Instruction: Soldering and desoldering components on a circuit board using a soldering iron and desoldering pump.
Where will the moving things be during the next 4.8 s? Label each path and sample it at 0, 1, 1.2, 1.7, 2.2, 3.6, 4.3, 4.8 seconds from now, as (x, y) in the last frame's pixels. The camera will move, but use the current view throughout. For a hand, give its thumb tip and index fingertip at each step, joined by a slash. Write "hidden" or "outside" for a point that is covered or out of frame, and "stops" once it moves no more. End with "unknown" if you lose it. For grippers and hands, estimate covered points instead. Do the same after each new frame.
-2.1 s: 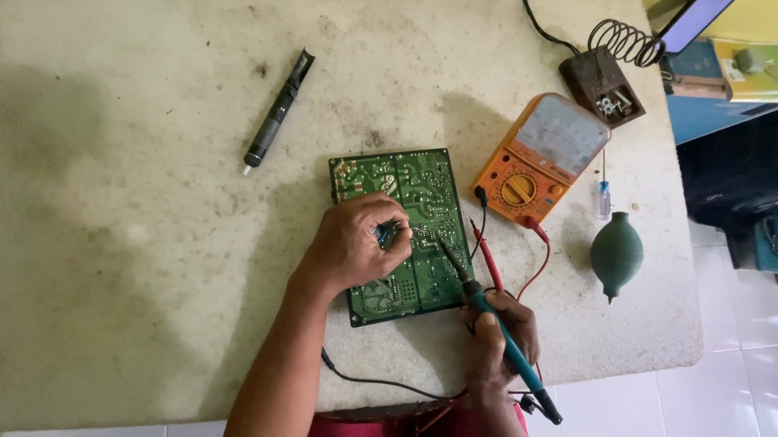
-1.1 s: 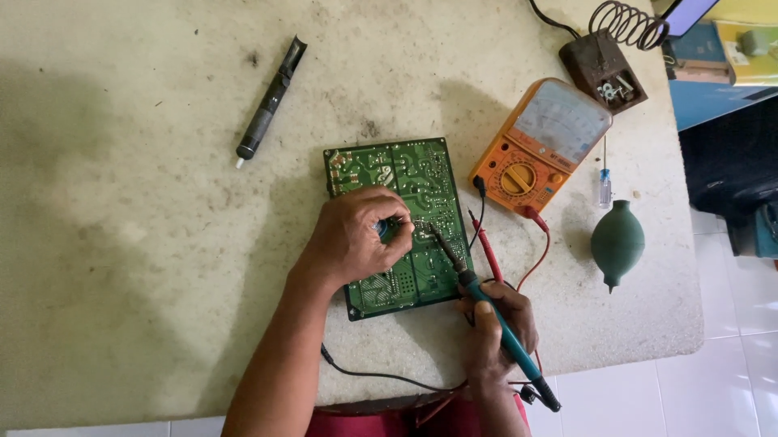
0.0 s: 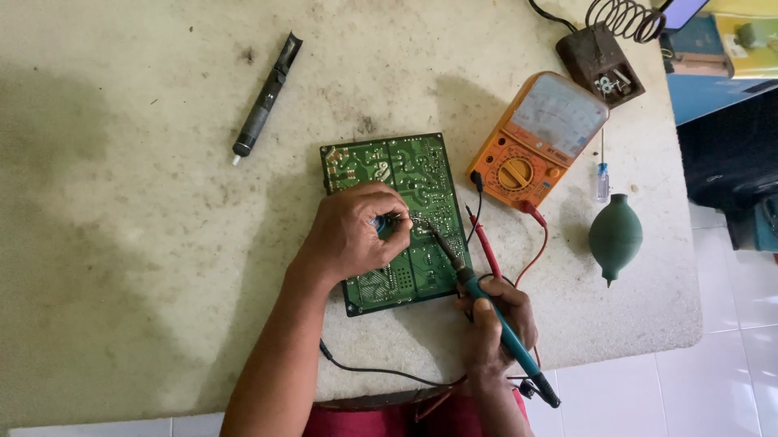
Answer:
teal soldering iron: (491, 313) (493, 314) (492, 314) (492, 314) (492, 314) (494, 315) (511, 305) (508, 306)
small blue spool of solder wire: (382, 223) (383, 224) (382, 224) (382, 224) (383, 224) (382, 223) (344, 201) (344, 199)
left hand: (407, 222)/(405, 220) (408, 220)/(404, 227) (409, 222)/(404, 227) (409, 221)/(404, 228) (411, 222)/(406, 220) (411, 223)/(407, 223) (379, 181)/(377, 187) (380, 181)/(377, 183)
right hand: (483, 303)/(485, 289) (486, 304)/(487, 290) (486, 306)/(488, 290) (486, 306)/(486, 290) (485, 304)/(487, 292) (486, 307)/(487, 294) (510, 306)/(513, 289) (506, 303)/(510, 287)

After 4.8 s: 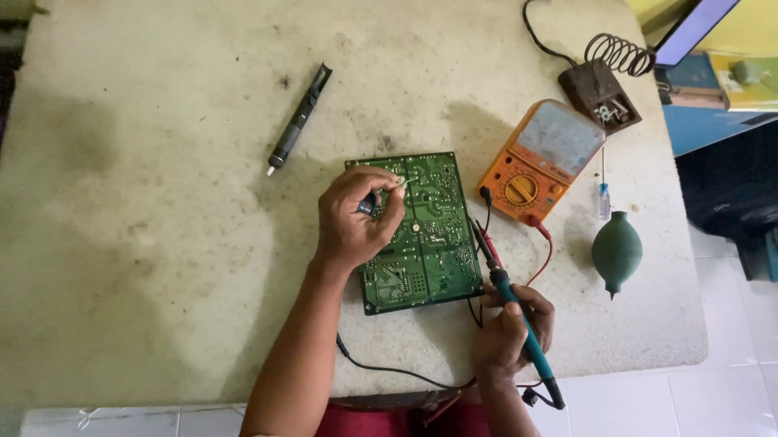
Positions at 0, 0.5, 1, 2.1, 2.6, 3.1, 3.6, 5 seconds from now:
teal soldering iron: (514, 310) (515, 311) (511, 313) (492, 318) (489, 320) (489, 321) (489, 315) (482, 315)
small blue spool of solder wire: (367, 204) (370, 206) (356, 211) (387, 271) stops
left hand: (399, 190)/(397, 191) (401, 194)/(400, 195) (386, 210)/(387, 211) (411, 250)/(406, 254) (409, 252)/(408, 259) (414, 254)/(409, 250) (410, 251)/(406, 255) (410, 247)/(407, 248)
right hand: (512, 305)/(516, 292) (512, 307)/(517, 294) (508, 310)/(511, 296) (477, 306)/(483, 297) (470, 303)/(477, 292) (473, 303)/(478, 296) (471, 300)/(476, 288) (466, 298)/(473, 293)

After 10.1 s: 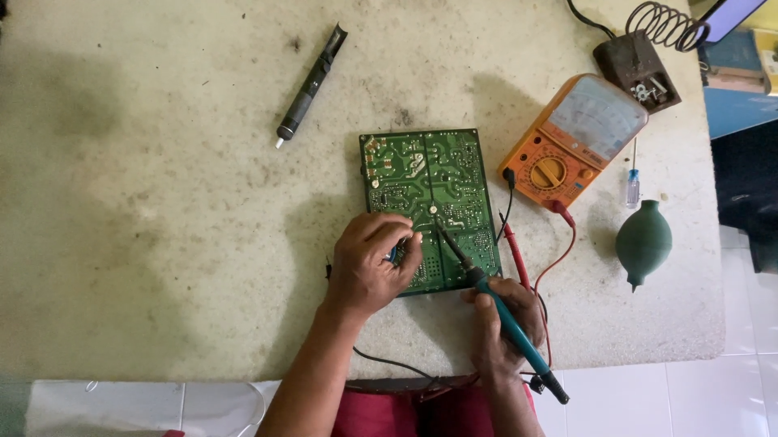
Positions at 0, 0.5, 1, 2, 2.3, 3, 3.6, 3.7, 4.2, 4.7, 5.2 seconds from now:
teal soldering iron: (500, 311) (497, 311) (496, 311) (503, 314) (502, 316) (502, 315) (509, 318) (508, 317) (507, 316) (507, 316) (514, 322)
small blue spool of solder wire: (395, 254) (397, 252) (397, 253) (400, 255) (402, 256) (401, 256) (414, 256) stops
left hand: (417, 235)/(412, 238) (417, 234)/(414, 237) (418, 234)/(413, 239) (424, 236)/(421, 235) (427, 238)/(423, 240) (427, 237)/(423, 238) (439, 233)/(435, 237) (440, 236)/(434, 238) (438, 235)/(433, 239) (439, 235)/(434, 241) (440, 235)/(437, 235)
right hand: (484, 295)/(492, 288) (482, 295)/(487, 289) (482, 295)/(488, 288) (490, 298)/(496, 293) (487, 300)/(494, 293) (485, 298)/(493, 293) (496, 298)/(503, 292) (494, 298)/(502, 293) (493, 300)/(501, 293) (494, 301)/(500, 294) (500, 302)/(510, 296)

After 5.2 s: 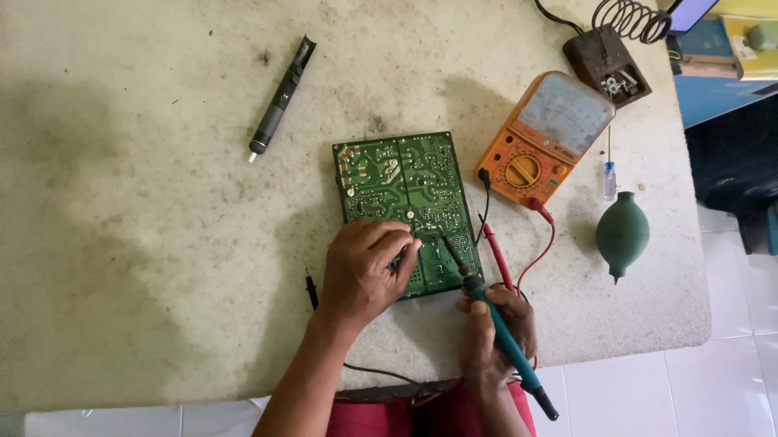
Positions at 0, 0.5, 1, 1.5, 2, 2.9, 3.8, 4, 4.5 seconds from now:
small blue spool of solder wire: (394, 263) (409, 265) (408, 264) (409, 264) (411, 268) (411, 268) (417, 225) hidden hidden
left hand: (417, 240)/(413, 240) (425, 242)/(420, 250) (424, 241)/(420, 249) (426, 243)/(421, 249) (427, 243)/(422, 250) (432, 243)/(425, 250) (431, 212)/(424, 221) stops

